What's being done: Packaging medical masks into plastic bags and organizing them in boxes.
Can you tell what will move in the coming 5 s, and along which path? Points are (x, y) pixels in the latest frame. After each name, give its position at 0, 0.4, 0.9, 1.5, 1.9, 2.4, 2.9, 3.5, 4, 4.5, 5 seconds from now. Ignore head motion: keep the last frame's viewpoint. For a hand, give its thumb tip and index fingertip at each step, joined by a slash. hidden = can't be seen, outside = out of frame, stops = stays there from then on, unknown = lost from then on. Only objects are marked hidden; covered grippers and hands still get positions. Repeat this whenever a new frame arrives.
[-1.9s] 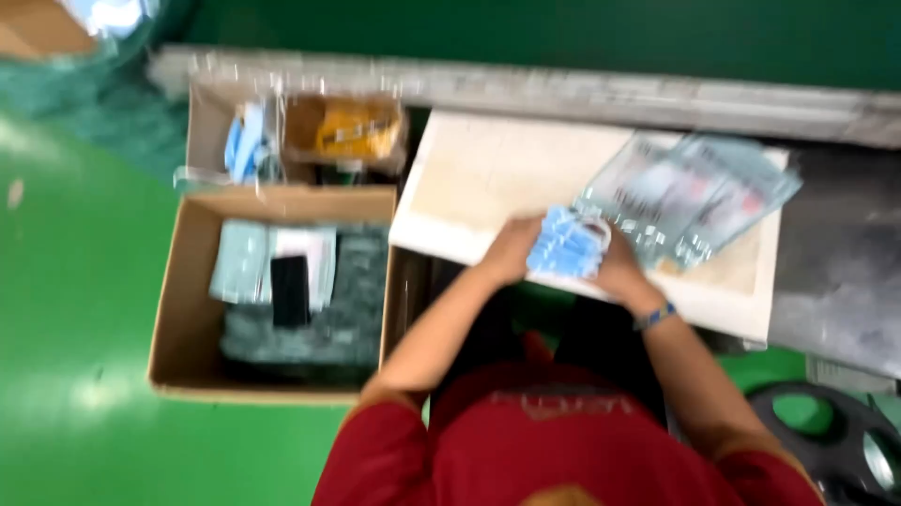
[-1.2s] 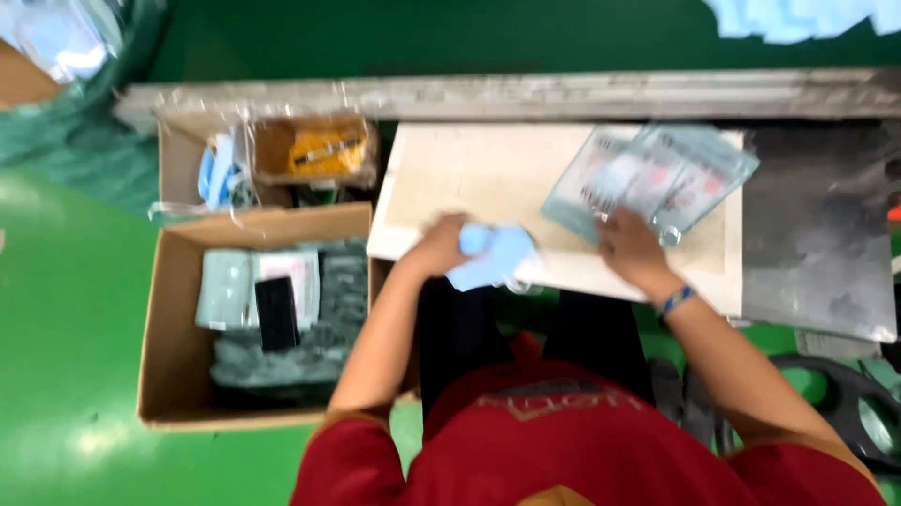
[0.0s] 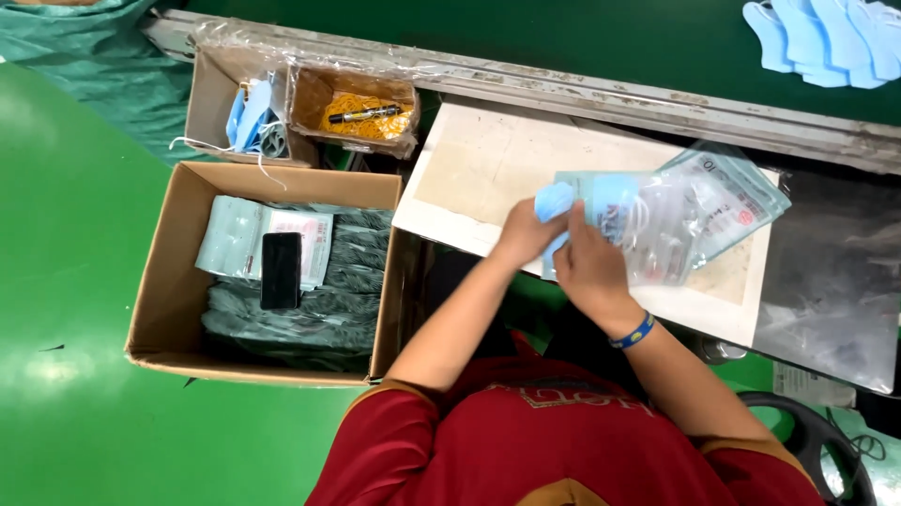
stack of blue masks: (591, 211) (593, 256) (611, 332) (585, 324) hidden hidden hidden hidden hidden hidden hidden
printed plastic bag: (626, 228) (587, 263) (611, 319) (585, 314) hidden hidden hidden hidden hidden hidden hidden
stack of blue masks: hidden hidden hidden hidden (802, 7) outside (650, 26) (689, 44) (555, 206) (573, 213) (609, 219)
left hand: (572, 225)/(570, 213) (567, 263)/(582, 259) (577, 299)/(570, 284) (576, 291)/(570, 280) (290, 7)/outside (507, 207)/(501, 185) (589, 68)/(554, 41) (678, 88)/outside (549, 239)/(543, 178) (559, 230)/(559, 182) (575, 271)/(575, 192)
right hand: (565, 248)/(581, 203) (556, 292)/(552, 259) (606, 303)/(602, 296) (626, 288)/(632, 288) (659, 248)/(650, 244) (837, 59)/(900, 37) (670, 65)/(705, 41) (694, 79)/(700, 52) (558, 233)/(558, 208) (568, 240)/(582, 214) (569, 263)/(571, 233)

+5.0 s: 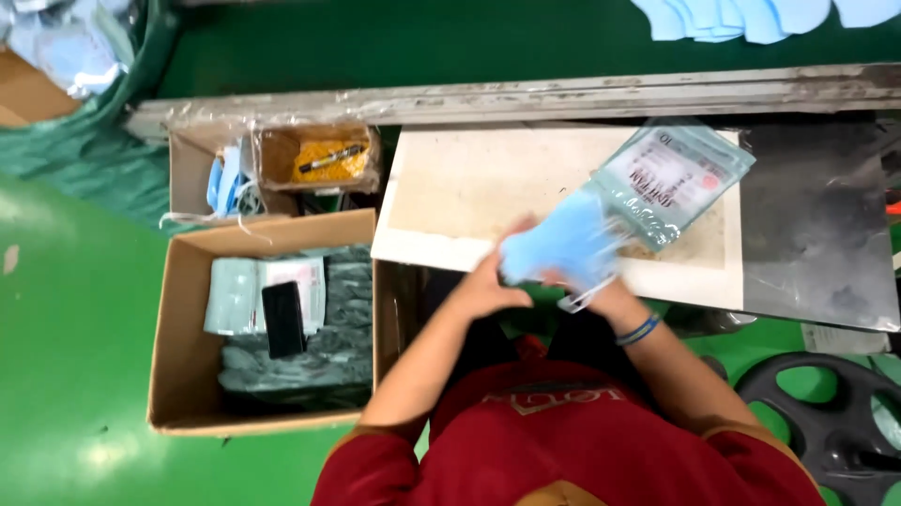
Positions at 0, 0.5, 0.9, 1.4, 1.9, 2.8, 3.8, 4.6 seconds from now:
stack of blue masks: (563, 246) (551, 319) (583, 315) (557, 260) (560, 241) (562, 339) hidden hidden
printed plastic bag: (664, 184) (625, 192) (613, 192) (630, 253) (581, 245) (552, 327) hidden hidden
left hand: (538, 301)/(528, 224) (539, 318)/(557, 260) (577, 319)/(587, 296) (548, 257)/(547, 245) (537, 254)/(555, 248) (551, 310)/(543, 286) (456, 216)/(447, 193) (458, 247)/(454, 232)
right hand: (546, 287)/(543, 258) (600, 256)/(597, 239) (606, 222)/(597, 209) (605, 237)/(590, 228) (550, 279)/(543, 238) (571, 305)/(567, 300) (704, 233)/(731, 213) (676, 232)/(711, 211)

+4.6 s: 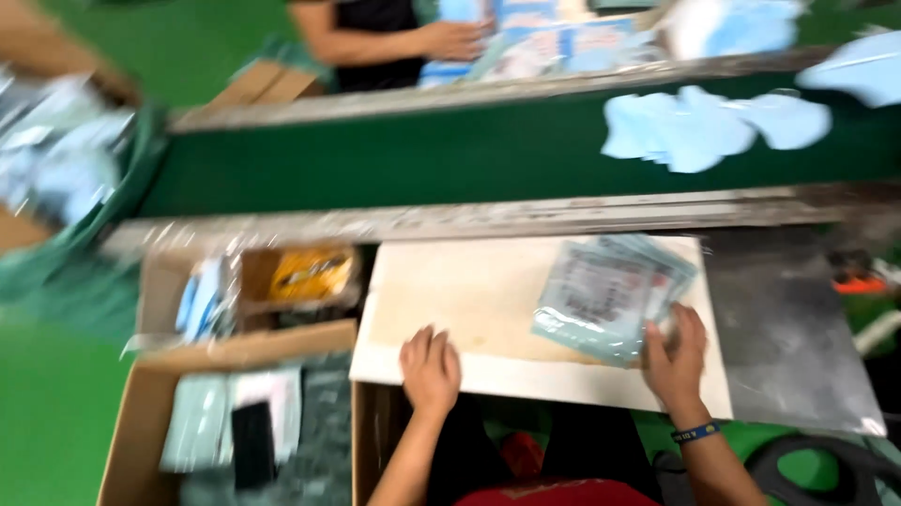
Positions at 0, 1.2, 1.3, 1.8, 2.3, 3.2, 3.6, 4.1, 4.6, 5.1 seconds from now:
stack of blue masks: (704, 126) (543, 175) (548, 169) (512, 327) (516, 358) (523, 373) (558, 405) (576, 415) (582, 413) (570, 381)
printed plastic bag: (597, 299) (597, 299) (597, 299) (597, 299) (597, 299) (597, 299) (597, 299) (570, 292) (554, 297) (545, 322)
left hand: (448, 349)/(443, 334) (555, 175)/(506, 134) (552, 176)/(511, 129) (502, 348)/(484, 272) (506, 350)/(504, 319) (505, 395)/(505, 362) (550, 404)/(563, 351) (573, 416)/(584, 387) (580, 414)/(585, 384) (550, 387)/(552, 353)
right hand: (652, 325)/(679, 305) (554, 184)/(565, 164) (558, 181)/(568, 161) (531, 350)/(514, 313) (535, 356)/(519, 325) (549, 375)/(546, 342) (582, 343)/(583, 338) (591, 326)/(590, 314) (565, 318)/(557, 302) (575, 314)/(560, 315)

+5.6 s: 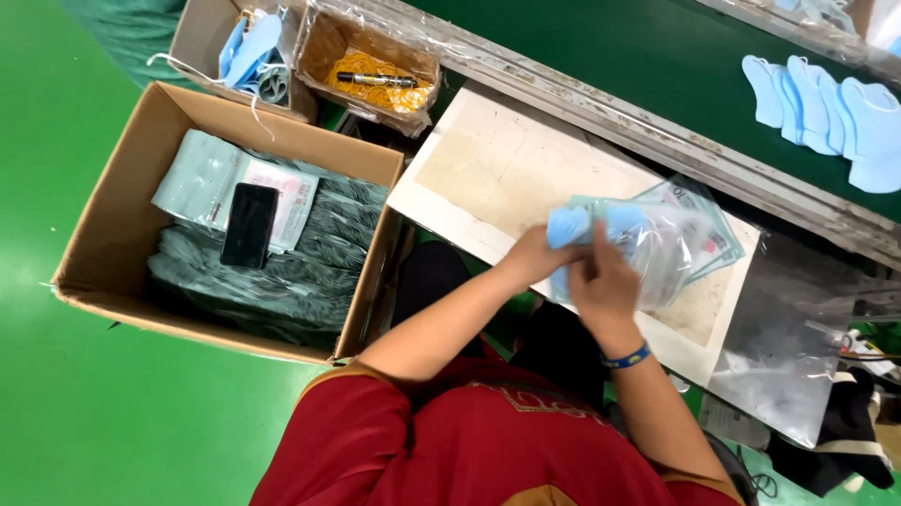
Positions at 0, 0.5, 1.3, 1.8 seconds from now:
stack of blue masks: (594, 236) (582, 326) (574, 310) hidden
printed plastic bag: (626, 253) (582, 319) (576, 302) hidden
left hand: (585, 246)/(585, 241) (555, 333)/(559, 318) (562, 254)/(556, 250) (463, 151)/(456, 125)
right hand: (580, 259)/(595, 217) (580, 319)/(576, 297) (661, 290)/(654, 280) (601, 260)/(593, 247)

